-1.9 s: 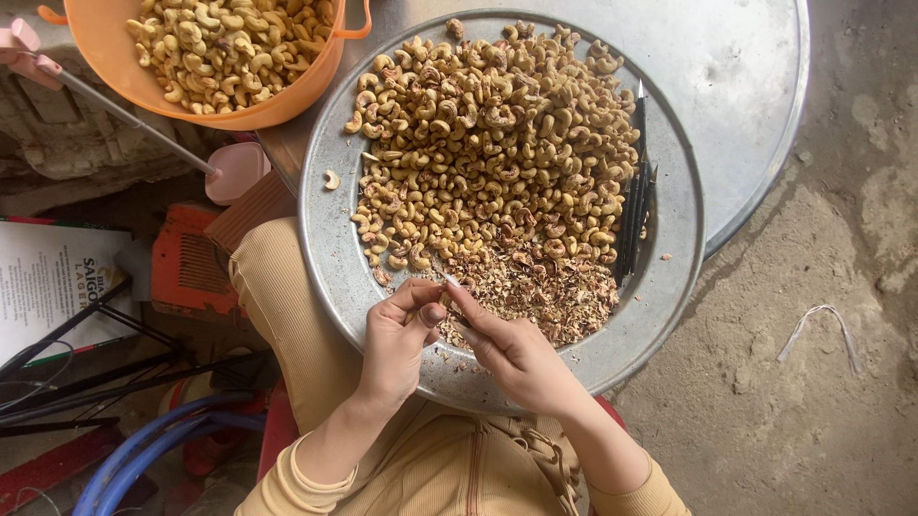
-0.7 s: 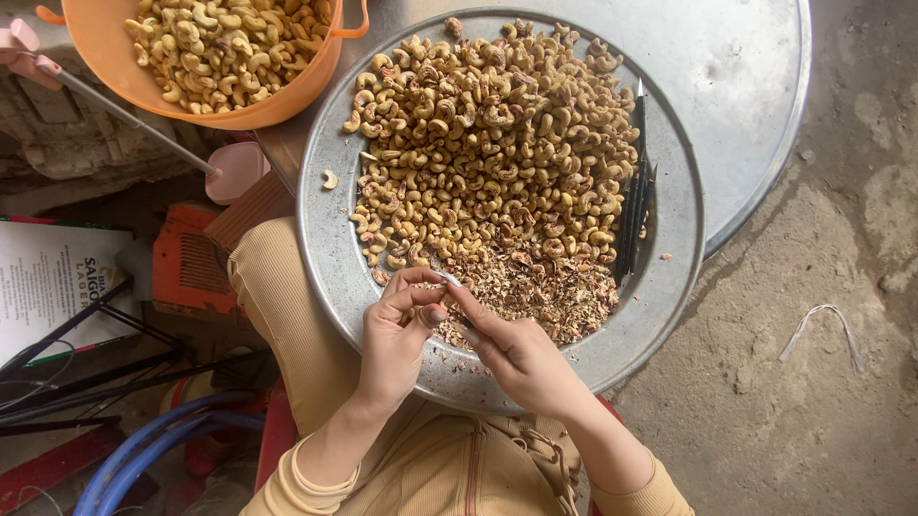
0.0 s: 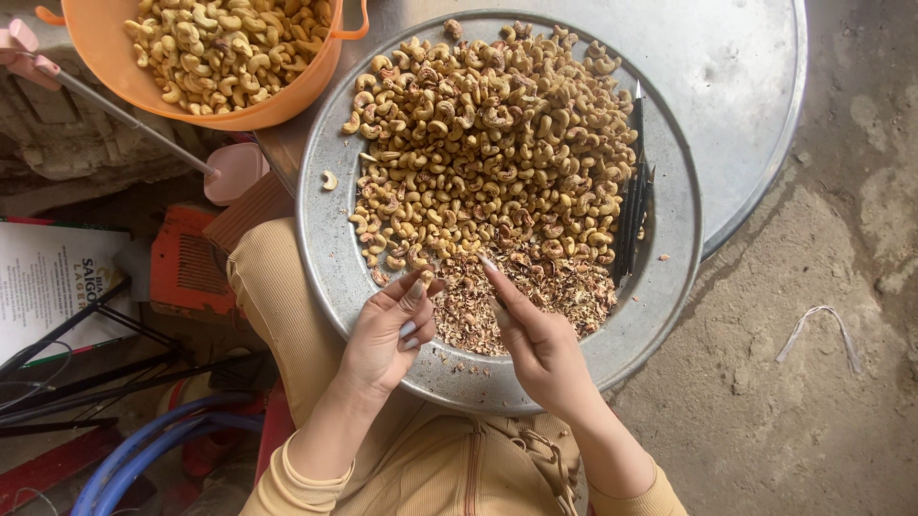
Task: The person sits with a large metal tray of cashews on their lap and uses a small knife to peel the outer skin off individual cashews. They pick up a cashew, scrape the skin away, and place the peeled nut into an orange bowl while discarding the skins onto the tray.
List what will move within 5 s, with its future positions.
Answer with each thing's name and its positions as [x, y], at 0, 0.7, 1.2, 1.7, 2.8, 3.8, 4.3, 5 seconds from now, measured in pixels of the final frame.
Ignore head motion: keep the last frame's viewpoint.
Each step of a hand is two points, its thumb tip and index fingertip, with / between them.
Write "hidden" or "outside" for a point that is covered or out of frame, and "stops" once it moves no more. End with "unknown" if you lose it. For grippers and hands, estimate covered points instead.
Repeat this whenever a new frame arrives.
cashew nut: [426, 277] [436, 305] [434, 309] [438, 310] [426, 293] [439, 307] stops
left hand: [422, 287]/[432, 271] [447, 307]/[443, 291] [448, 313]/[438, 298] [452, 318]/[442, 301] [428, 299]/[431, 293] [444, 312]/[446, 312] [419, 305]/[431, 313] [443, 316]/[433, 332]
right hand: [504, 317]/[489, 274] [465, 334]/[444, 287] [458, 334]/[433, 290] [460, 332]/[434, 291] [492, 329]/[471, 284] [465, 343]/[444, 294] [460, 344]/[439, 297] [462, 336]/[435, 299]

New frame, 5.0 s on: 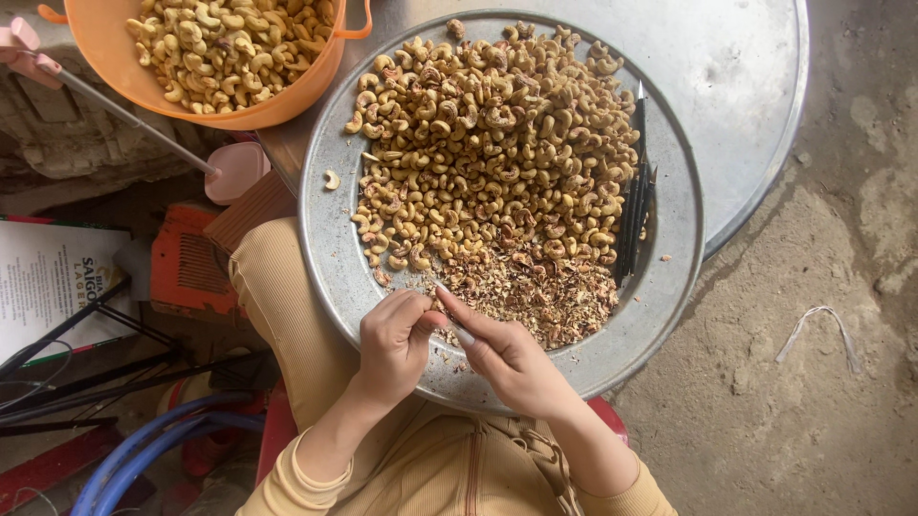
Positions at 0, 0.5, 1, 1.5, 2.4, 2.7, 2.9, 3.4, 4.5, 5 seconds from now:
cashew nut: [436, 305] [436, 309] [436, 310] [432, 311] [439, 322] [439, 322] [440, 319] [438, 317] [442, 324] [435, 318]
left hand: [446, 316]/[435, 332] [439, 309]/[424, 331] [440, 309]/[435, 327] [438, 323]/[436, 302] [451, 329]/[449, 329] [450, 325]/[444, 331] [449, 320]/[446, 327] [447, 320]/[446, 331] [450, 324]/[445, 331] [441, 331]/[438, 308]

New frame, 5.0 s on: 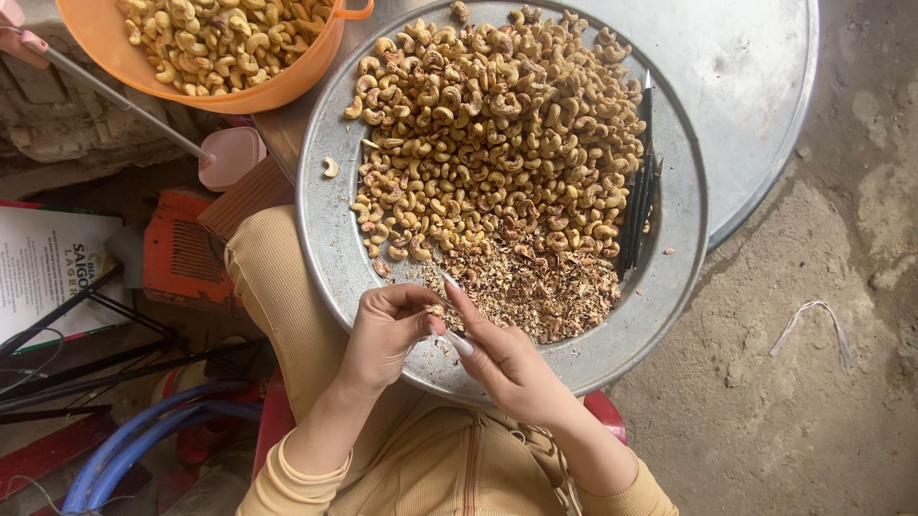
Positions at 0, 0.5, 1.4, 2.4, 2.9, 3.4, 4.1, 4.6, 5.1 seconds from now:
small peeling knife: [450, 333] [454, 329] [447, 326] [454, 318] [458, 320] [457, 316] [472, 314] [459, 325] [469, 322]
left hand: [442, 325]/[439, 301] [443, 324]/[434, 310] [443, 308]/[439, 309] [443, 303]/[443, 311] [446, 312]/[445, 314] [449, 309]/[446, 314] [429, 311]/[443, 324] [434, 317]/[448, 340] [430, 311]/[445, 334]
right hand: [459, 344]/[446, 283] [458, 345]/[464, 279] [460, 330]/[430, 286] [474, 334]/[444, 289] [471, 342]/[447, 289] [471, 331]/[445, 288] [480, 332]/[459, 282] [472, 339]/[444, 298] [476, 338]/[451, 293]

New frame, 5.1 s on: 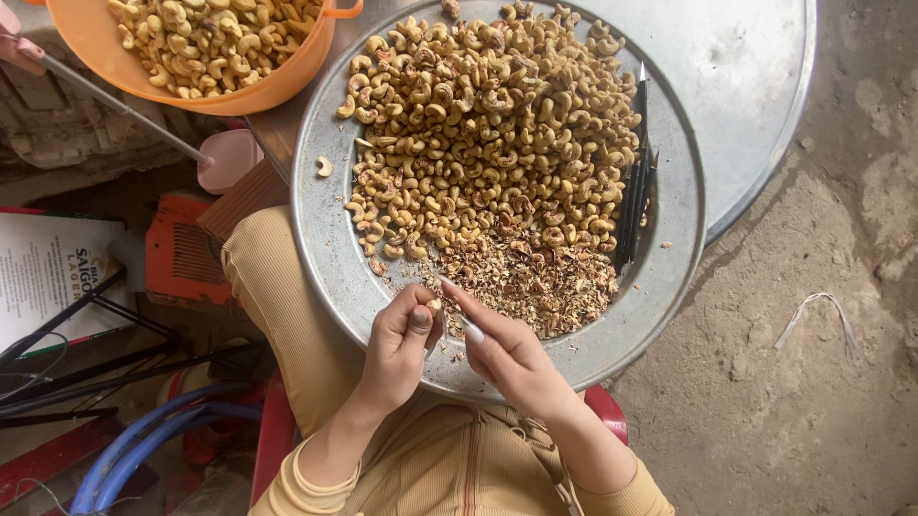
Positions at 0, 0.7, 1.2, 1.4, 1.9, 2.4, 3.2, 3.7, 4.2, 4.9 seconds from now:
small peeling knife: [462, 317] [466, 312] [492, 301] [486, 304] [482, 298] [460, 295] [456, 303] [457, 299] hidden hidden
cashew nut: hidden hidden [406, 253] [412, 253] [421, 257] [442, 287] [441, 284] [447, 283] stops
left hand: [423, 306]/[439, 329] [417, 292]/[433, 316] [382, 243]/[387, 244] [408, 267]/[406, 243] [412, 254]/[430, 250] [441, 291]/[470, 267] [456, 298]/[465, 266] [456, 300]/[459, 271] [458, 295]/[456, 282] [454, 289]/[465, 282]
right hand: [469, 333]/[443, 288] [477, 324]/[455, 275] [500, 315]/[481, 268] [491, 316]/[477, 268] [487, 310]/[472, 263] [467, 312]/[452, 263] [462, 314]/[449, 254] [469, 317]/[455, 260] [478, 297]/[460, 257] [481, 300]/[453, 261]

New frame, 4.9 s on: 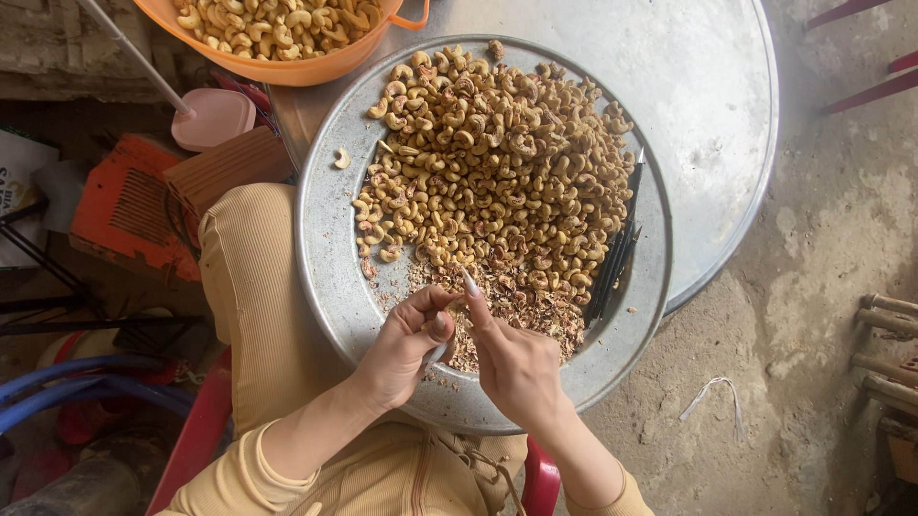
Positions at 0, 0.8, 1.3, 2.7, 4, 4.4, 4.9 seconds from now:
left hand: [456, 312]/[465, 308] [456, 327]/[471, 297] [454, 316]/[463, 292] [452, 323]/[447, 321] [448, 318]/[456, 303] [443, 313]/[442, 313] [450, 317]/[445, 321]
right hand: [481, 329]/[468, 287] [475, 347]/[465, 282] [464, 342]/[464, 280] [471, 339]/[469, 284] stops

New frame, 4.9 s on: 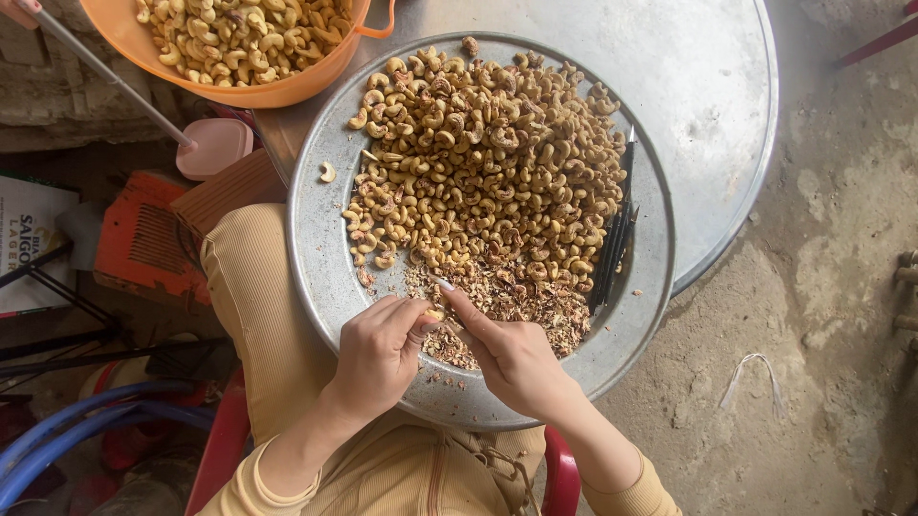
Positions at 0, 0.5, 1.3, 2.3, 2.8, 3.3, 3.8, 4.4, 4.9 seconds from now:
small peeling knife: [452, 327] [449, 329] [452, 323] [450, 327] [450, 324] [455, 316] [453, 319] [477, 312] [446, 326]
cashew nut: [433, 315] [432, 318] [430, 321] [435, 299] [439, 302] [438, 312] [439, 303] [422, 298] [431, 304]
left hand: [438, 318]/[436, 322] [443, 322]/[434, 324] [431, 314]/[430, 331] [427, 312]/[423, 314] [439, 313]/[433, 311] [433, 316]/[436, 323] [431, 318]/[434, 318] [412, 301]/[437, 309] [432, 317]/[433, 331]
right hand: [468, 334]/[446, 288] [468, 337]/[445, 291] [474, 341]/[446, 298] [457, 344]/[447, 284] [457, 341]/[451, 285] [469, 328]/[444, 284] [458, 334]/[449, 288] [483, 323]/[472, 274] [456, 345]/[446, 288]

